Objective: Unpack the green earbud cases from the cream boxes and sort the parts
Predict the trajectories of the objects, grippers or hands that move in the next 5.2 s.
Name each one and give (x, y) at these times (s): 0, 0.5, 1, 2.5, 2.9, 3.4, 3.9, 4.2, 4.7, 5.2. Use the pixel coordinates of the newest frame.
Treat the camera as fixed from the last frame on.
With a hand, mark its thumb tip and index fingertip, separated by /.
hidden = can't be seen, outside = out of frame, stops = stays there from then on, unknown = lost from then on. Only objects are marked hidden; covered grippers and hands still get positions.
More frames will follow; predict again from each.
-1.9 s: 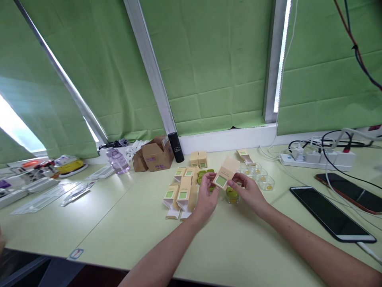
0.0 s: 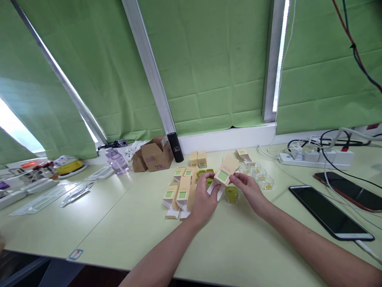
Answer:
cream cardboard box with green label: (226, 171) (226, 172) (226, 172) (224, 175) (225, 172) (237, 182) (232, 179) (219, 160) (218, 149) (228, 156)
left hand: (218, 184)/(215, 175) (217, 182)/(216, 175) (219, 183)/(216, 176) (216, 180)/(213, 179) (215, 178)/(213, 175) (218, 187)/(224, 186) (217, 185)/(221, 182) (207, 170)/(208, 169) (215, 152)/(215, 154) (224, 153)/(220, 153)
right hand: (230, 175)/(228, 181) (230, 175)/(229, 182) (229, 175)/(229, 182) (228, 182)/(230, 174) (228, 179)/(229, 170) unknown

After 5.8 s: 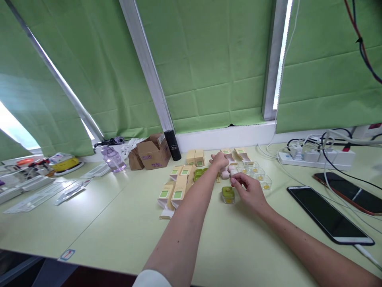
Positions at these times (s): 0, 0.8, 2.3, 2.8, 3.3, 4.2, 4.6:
green plastic case top: (227, 192) (227, 192) (221, 182) (224, 180) (226, 178) (222, 178) (221, 182)
clear plastic case cover: (228, 199) (228, 199) (222, 188) (227, 184) (228, 181) (227, 179) (227, 183)
left hand: (229, 163)/(228, 157) (226, 160)/(228, 153) (220, 185)/(218, 177) (217, 184)/(220, 177) (219, 189)/(220, 175) (216, 182)/(216, 176) (215, 181)/(217, 178)
right hand: (232, 179)/(231, 183) (235, 177)/(234, 181) (225, 186)/(223, 181) (231, 181)/(227, 182) (234, 177)/(228, 181) (229, 183)/(229, 173) (224, 189)/(227, 174)

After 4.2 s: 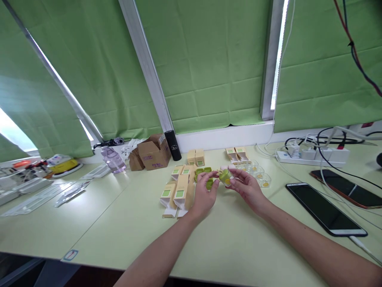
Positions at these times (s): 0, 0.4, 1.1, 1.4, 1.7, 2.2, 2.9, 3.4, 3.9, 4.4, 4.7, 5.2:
green plastic case top: (224, 176) (223, 179) (223, 184) (222, 182) (209, 173) (208, 174) (209, 174) (210, 176) (214, 179) (217, 184) (221, 182) (223, 181)
clear plastic case cover: (228, 177) (228, 181) (228, 184) (228, 183) (227, 183) (235, 176) (247, 178) (247, 176) (247, 176) (247, 176) (247, 176) hidden
white earbud case insert: hidden hidden hidden hidden hidden (213, 174) (214, 175) (216, 176) (219, 179) (221, 184) (226, 181) (228, 180)
left hand: (218, 180)/(218, 174) (217, 179)/(218, 176) (215, 182)/(218, 185) (215, 181)/(218, 184) (204, 173)/(204, 174) (203, 170)/(203, 175) (205, 170)/(205, 176) (208, 171)/(207, 177) (213, 178)/(210, 180) (218, 184)/(214, 181) (217, 178)/(216, 181) (212, 175)/(209, 175)
right hand: (231, 180)/(230, 171) (226, 186)/(228, 172) (223, 191)/(222, 175) (224, 190)/(223, 175) (226, 189)/(226, 175) (240, 180)/(237, 180) (258, 182)/(257, 185) (257, 182)/(255, 176) (244, 177)/(239, 172) (231, 187)/(218, 179) (228, 184)/(222, 176) (227, 182)/(229, 177)

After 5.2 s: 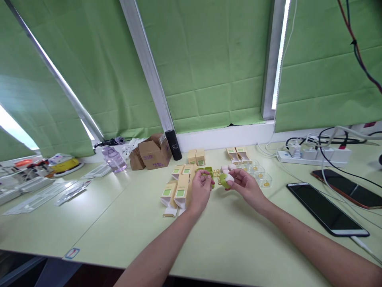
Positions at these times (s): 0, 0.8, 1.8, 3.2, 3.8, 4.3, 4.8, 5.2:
green plastic case top: (223, 180) (222, 182) hidden (215, 175) (212, 172) stops
white earbud case insert: (229, 179) (227, 181) (226, 181) (238, 171) (238, 170) (234, 168) (226, 176) (227, 178)
left hand: (213, 174)/(209, 175) (224, 181)/(224, 175) (223, 182)/(225, 177) (216, 180)/(212, 169) (214, 177)/(208, 167) stops
right hand: (228, 181)/(230, 177) (225, 186)/(226, 175) (227, 185)/(220, 177) (241, 167)/(235, 170) (236, 172)/(235, 166) (233, 173)/(235, 164) (232, 178)/(224, 172) (233, 179)/(227, 173)

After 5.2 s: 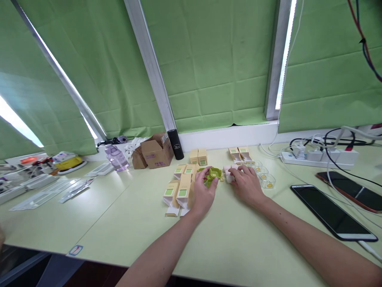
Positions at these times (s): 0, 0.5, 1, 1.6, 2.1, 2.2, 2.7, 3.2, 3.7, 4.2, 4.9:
green plastic case top: (215, 173) (215, 174) (219, 175) (225, 178) (227, 179) (228, 179) (229, 179) (230, 180) (230, 181) (229, 182) (229, 179)
small gold ring clip: hidden hidden hidden (232, 180) (232, 181) (232, 181) (226, 180) (222, 180) stops
left hand: (216, 178)/(212, 167) (217, 178)/(212, 168) (222, 181)/(215, 171) (227, 181)/(224, 178) (226, 180)/(221, 176) (226, 179)/(220, 175) (225, 179)/(220, 176) (226, 182)/(224, 176) (223, 183)/(223, 179) (222, 182)/(223, 182) (225, 184)/(222, 177)
right hand: (236, 180)/(230, 173) (238, 179)/(232, 172) (234, 181)/(229, 174) (229, 185)/(228, 173) (228, 185)/(228, 173) (228, 186)/(229, 173) (228, 185)/(228, 174) (228, 186)/(226, 174) (227, 188)/(226, 175) (226, 189)/(224, 177) (228, 182)/(224, 173)

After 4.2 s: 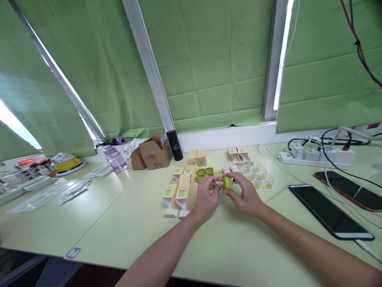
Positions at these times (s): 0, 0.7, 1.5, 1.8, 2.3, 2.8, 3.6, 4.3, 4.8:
left hand: (220, 183)/(221, 183) (223, 185)/(221, 177) (225, 187)/(223, 174) (224, 187)/(222, 176) (225, 189)/(226, 177) (225, 190)/(227, 178) (223, 188)/(226, 177) (221, 187)/(224, 176) (218, 185)/(221, 175)
right hand: (225, 190)/(223, 178) (226, 183)/(222, 173) (230, 187)/(223, 172) (230, 184)/(225, 174) (231, 182)/(226, 183) (231, 182)/(226, 184) stops

